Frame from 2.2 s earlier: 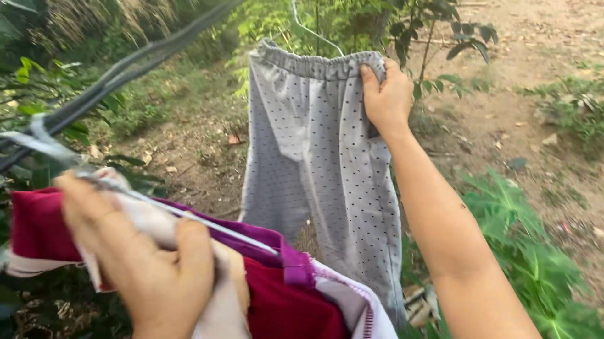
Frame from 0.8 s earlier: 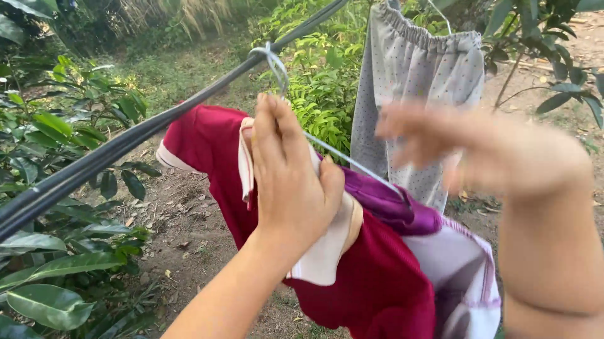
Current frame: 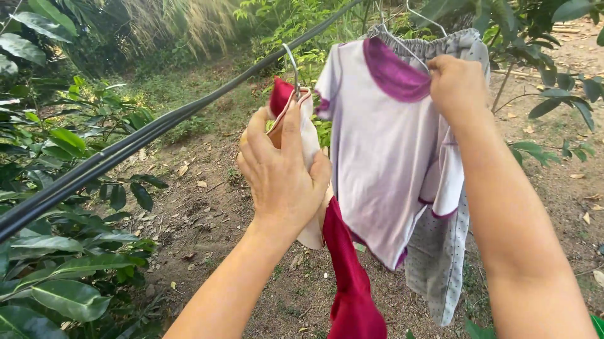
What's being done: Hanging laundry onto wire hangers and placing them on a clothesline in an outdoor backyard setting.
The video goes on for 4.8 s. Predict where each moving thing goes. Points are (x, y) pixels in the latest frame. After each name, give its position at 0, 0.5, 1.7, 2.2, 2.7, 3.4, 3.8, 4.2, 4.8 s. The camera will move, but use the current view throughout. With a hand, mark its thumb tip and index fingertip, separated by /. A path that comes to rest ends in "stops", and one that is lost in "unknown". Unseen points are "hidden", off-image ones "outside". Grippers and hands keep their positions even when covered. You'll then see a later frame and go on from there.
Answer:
lavender shirt with purple collar on hanger: (387, 151) (404, 123) (404, 123) hidden hidden hidden hidden hidden hidden
red polo shirt on hanger: (347, 264) (352, 280) (337, 177) (337, 177) hidden hidden hidden hidden hidden
left hand: (320, 157)/(291, 102) (332, 170)/(308, 134) outside outside unknown
right hand: (430, 69)/(427, 63) (355, 186)/(346, 136) outside/(243, 311) outside outside unknown

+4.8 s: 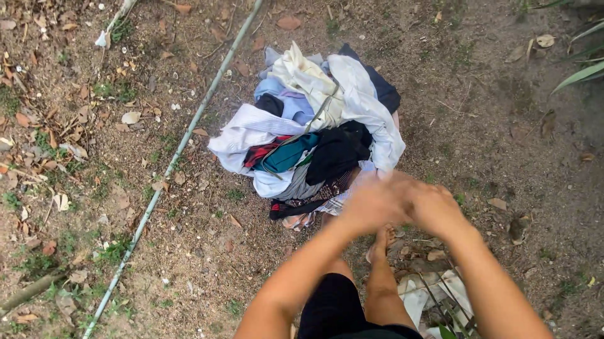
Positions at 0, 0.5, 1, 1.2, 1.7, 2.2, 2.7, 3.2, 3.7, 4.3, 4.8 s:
thin stick: (310, 127) (310, 123) (314, 121) (347, 133) (354, 142) (380, 104) stops
black trousers: (338, 151) (338, 151) (338, 151) (338, 151) (338, 151) (338, 151) (338, 151) (338, 151) (343, 149) (333, 153) (312, 171)
pale blue-white cloth: (270, 183) (270, 183) (270, 183) (270, 183) (270, 183) (270, 183) (274, 178) (292, 178) (276, 178) stops
left hand: (392, 216)/(391, 198) (282, 158)/(274, 153) (296, 170)/(300, 163) (348, 224)/(363, 216) (370, 252)/(378, 248) (285, 179)/(268, 164) (286, 188)/(275, 183) (273, 178)/(279, 175) (325, 183)/(321, 175) (301, 171)/(303, 166) (262, 171)/(265, 162)
right hand: (407, 209)/(400, 184) (423, 229)/(427, 214) (410, 222)/(414, 211) (383, 205)/(377, 202) (366, 210)/(364, 204) (510, 206)/(499, 204) (460, 216)/(451, 214) (472, 214)/(462, 211) (453, 214)/(444, 212) (454, 228)/(446, 226) (421, 227)/(415, 223)

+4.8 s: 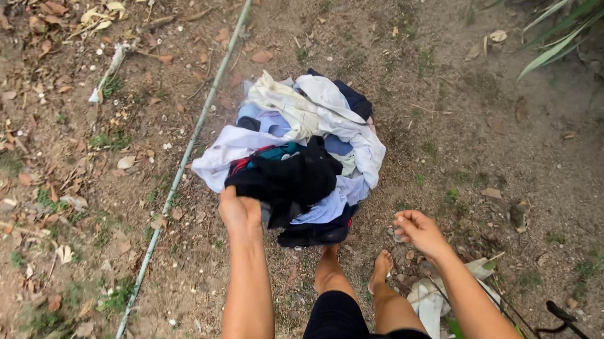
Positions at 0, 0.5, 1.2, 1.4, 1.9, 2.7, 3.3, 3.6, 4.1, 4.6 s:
black trousers: (286, 179) (237, 246) outside outside (580, 295) (491, 310) outside outside outside (534, 322)
left hand: (237, 183)/(239, 175) (149, 239)/(172, 228) outside outside/(476, 330) outside outside (596, 305)/outside outside outside/(568, 332) outside
right hand: (400, 219)/(395, 217) (377, 214)/(372, 205) (488, 249)/(553, 232) outside outside outside unknown

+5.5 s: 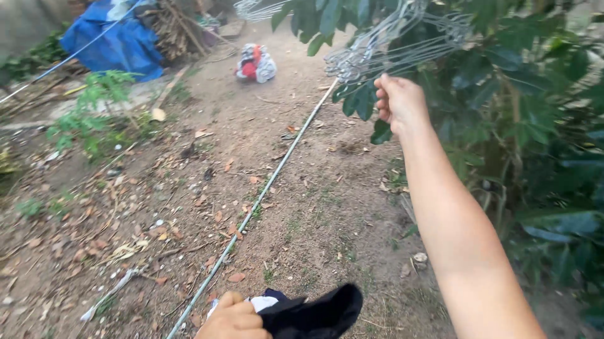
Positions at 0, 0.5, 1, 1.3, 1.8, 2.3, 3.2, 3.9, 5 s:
black trousers: (311, 315) (322, 312) (331, 309) (295, 317) outside outside outside outside outside
wire hanger: hidden (396, 28) (474, 74) (454, 184) (436, 329) outside outside outside outside
right hand: (382, 77)/(376, 87) (359, 46)/(361, 55) (405, 145)/(404, 150) (490, 281)/(483, 273) outside outside outside outside outside

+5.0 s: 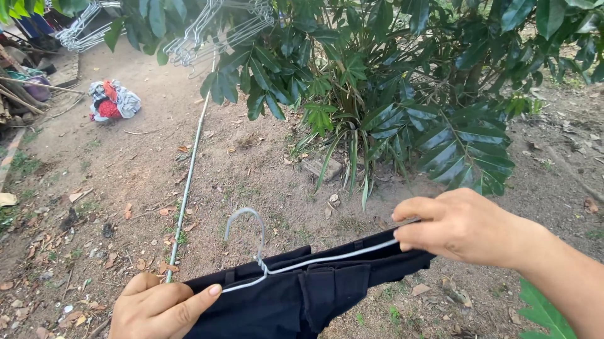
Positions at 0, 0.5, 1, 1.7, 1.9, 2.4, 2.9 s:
black trousers: (297, 297) (322, 297) (334, 288) (367, 268) (373, 273) (406, 289) (438, 256)
wire hanger: (265, 273) (305, 280) (356, 240) (392, 220) (392, 223) (377, 250) (392, 203)
left hand: (199, 304)/(215, 290) (225, 322)/(254, 299) (292, 272)/(301, 256) (264, 255)/(269, 247) (263, 254)/(265, 239) (340, 254)/(339, 235) (347, 186)/(354, 178)
right hand: (412, 241)/(402, 230) (414, 253)/(415, 233) (374, 205)/(351, 183) (435, 141)/(415, 172) (433, 149)/(412, 177) (391, 216)/(378, 225) (566, 324)/(539, 264)

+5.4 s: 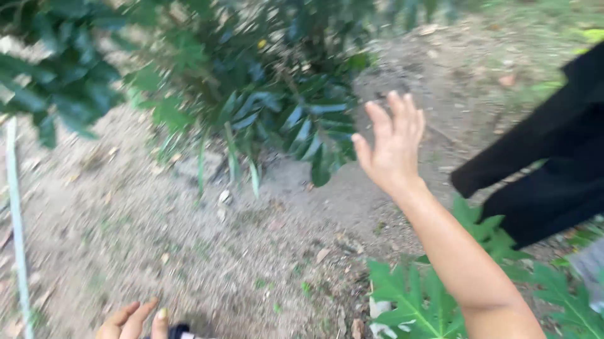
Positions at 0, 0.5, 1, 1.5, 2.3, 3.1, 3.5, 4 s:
left hand: (151, 323)/(139, 316) outside outside outside outside outside unknown
right hand: (357, 138)/(372, 105) (208, 258)/(201, 230) outside outside outside outside outside outside

